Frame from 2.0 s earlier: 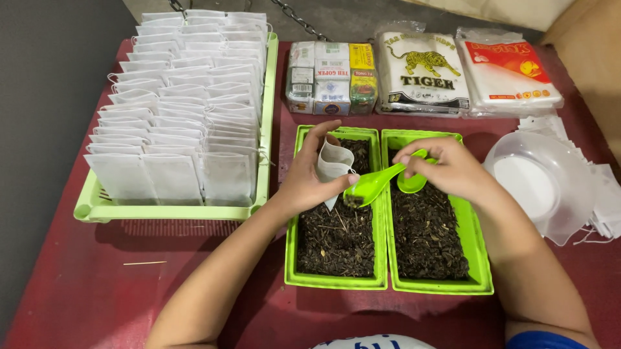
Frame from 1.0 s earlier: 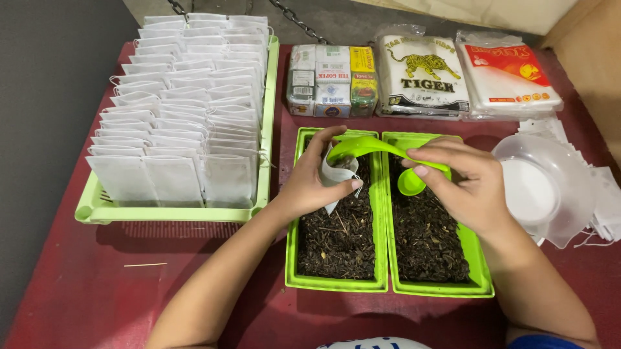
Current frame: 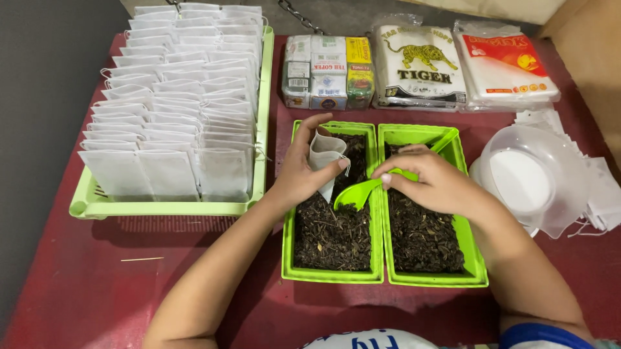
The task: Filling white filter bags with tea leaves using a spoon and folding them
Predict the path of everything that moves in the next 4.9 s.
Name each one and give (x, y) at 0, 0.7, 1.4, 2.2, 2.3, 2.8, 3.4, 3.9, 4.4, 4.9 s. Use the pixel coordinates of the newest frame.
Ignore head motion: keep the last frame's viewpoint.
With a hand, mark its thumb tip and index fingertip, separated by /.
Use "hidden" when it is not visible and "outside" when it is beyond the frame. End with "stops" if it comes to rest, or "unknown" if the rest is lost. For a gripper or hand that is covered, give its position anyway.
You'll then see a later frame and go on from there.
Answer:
green plastic spoon: (370, 187) (395, 137) (375, 140) (364, 193) (364, 194) (367, 194) (390, 156) (383, 135) (390, 121) (372, 150)
left hand: (349, 165)/(333, 115) (346, 163)/(329, 116) (351, 171)/(334, 120) (337, 155)/(321, 113) (337, 155)/(321, 114) (340, 159)/(323, 115) (339, 162)/(324, 114) (350, 176)/(338, 120) (349, 173)/(335, 119) (328, 159)/(335, 123)
right hand: (386, 178)/(373, 176) (433, 131)/(425, 120) (402, 172)/(398, 152) (386, 198)/(371, 191) (387, 196)/(373, 191) (392, 186)/(378, 183) (437, 131)/(417, 131) (420, 146)/(413, 130) (434, 141)/(427, 125) (403, 147)/(391, 122)

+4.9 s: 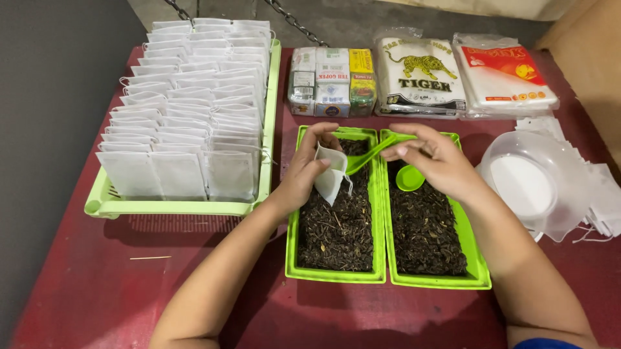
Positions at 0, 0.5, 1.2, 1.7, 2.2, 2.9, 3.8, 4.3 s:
white filter bag: (330, 174) (364, 180) (363, 163) (358, 157) (358, 157) (361, 159) (365, 168) (367, 173)
left hand: (330, 162)/(336, 129) (348, 198)/(340, 142) (364, 189)/(361, 163) (361, 173)/(358, 160) (361, 170)/(354, 154) (359, 176)/(355, 155) (355, 186)/(365, 171) (361, 186)/(367, 172)
right hand: (401, 152)/(390, 128) (364, 216)/(358, 189) (373, 180)/(360, 167) (371, 177)/(359, 168) (370, 179)/(359, 169) (372, 180)/(359, 165) (373, 185)/(363, 179) (374, 190)/(366, 183)

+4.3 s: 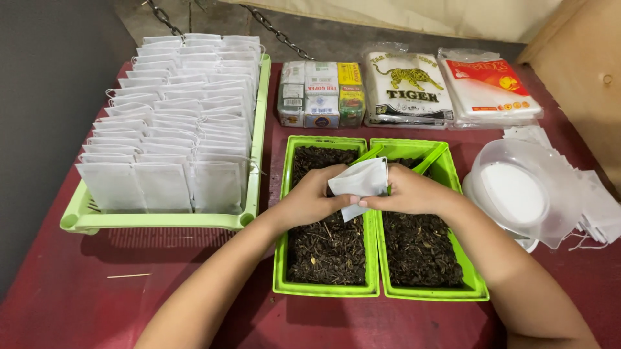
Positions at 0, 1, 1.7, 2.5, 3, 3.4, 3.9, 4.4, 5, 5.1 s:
left hand: (352, 198)/(359, 183) (355, 196)/(357, 186) (356, 196)/(359, 178) (354, 193)/(358, 173) (355, 194)/(360, 172) (355, 196)/(360, 172) (354, 192)/(357, 166) (352, 188)/(355, 167) (352, 185)/(354, 163) (350, 183)/(351, 165)
right hand: (366, 202)/(358, 195) (364, 200)/(354, 191) (365, 201)/(354, 189) (365, 198)/(350, 184) (368, 203)/(350, 185) (368, 201)/(352, 187) (363, 199)/(351, 189) (361, 189)/(344, 173) (367, 184)/(353, 175) (363, 182)/(347, 171)

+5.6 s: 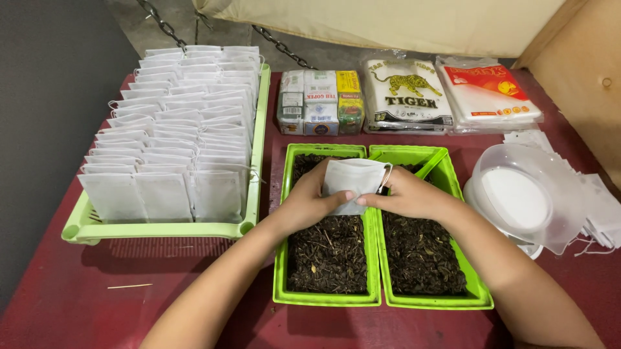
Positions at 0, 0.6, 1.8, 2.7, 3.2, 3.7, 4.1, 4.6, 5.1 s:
left hand: (354, 193)/(350, 164) (344, 191)/(339, 157) (342, 191)/(346, 172) (342, 191)/(346, 177) (343, 191)/(347, 171) (349, 196)/(347, 165) (351, 200)/(351, 168) (352, 204)/(350, 159) (348, 195)/(348, 158)
right hand: (361, 196)/(344, 178) (364, 190)/(346, 177) (361, 191)/(344, 184) (361, 191)/(344, 182) (360, 193)/(344, 183) (362, 197)/(347, 183) (362, 195)/(346, 179) (363, 198)/(348, 185) (365, 197)/(355, 186)

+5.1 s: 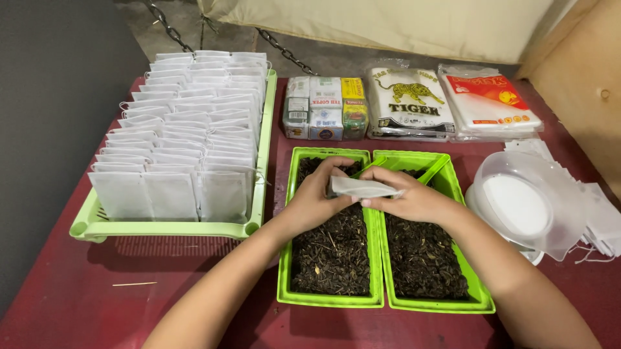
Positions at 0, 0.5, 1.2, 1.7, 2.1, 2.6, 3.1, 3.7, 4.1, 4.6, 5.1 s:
white filter bag: (363, 189) (362, 185) (365, 182) (362, 182) (360, 196) (357, 203) (350, 189) (360, 187) (360, 191) (359, 196) (359, 197)
left hand: (352, 200)/(353, 163) (356, 196)/(348, 165) (360, 196)/(351, 171) (354, 191)/(349, 167) (352, 204)/(352, 170) (354, 209)/(355, 176) (356, 190)/(351, 185) (349, 195)/(347, 166) stops
right hand: (368, 202)/(358, 190) (365, 191)/(347, 180) (366, 191)/(349, 177) (368, 209)/(354, 193) (375, 207)/(357, 196) (369, 207)/(361, 199) (362, 209)/(348, 198) (365, 197)/(347, 178) (367, 200)/(349, 181) (368, 204)/(353, 193) (369, 202)/(352, 188)

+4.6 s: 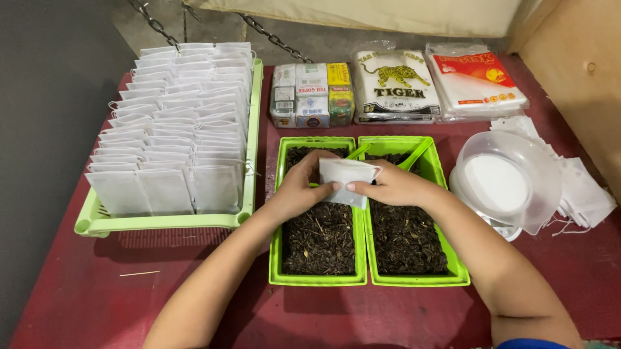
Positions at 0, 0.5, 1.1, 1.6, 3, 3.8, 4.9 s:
white filter bag: (346, 180) (347, 181) (346, 189) (345, 185) (341, 158) (342, 169) (471, 144)
left hand: (338, 184)/(338, 157) (335, 189)/(336, 156) (337, 187)/(339, 160) (336, 179)/(343, 152) (341, 175)/(335, 146) (340, 181)/(335, 154) (463, 166)/(445, 132)
right hand: (356, 187)/(342, 177) (356, 185)/(340, 173) (359, 186)/(344, 179) (362, 185)/(346, 183) (359, 167)/(350, 170) (356, 174)/(346, 176) (455, 150)/(460, 145)

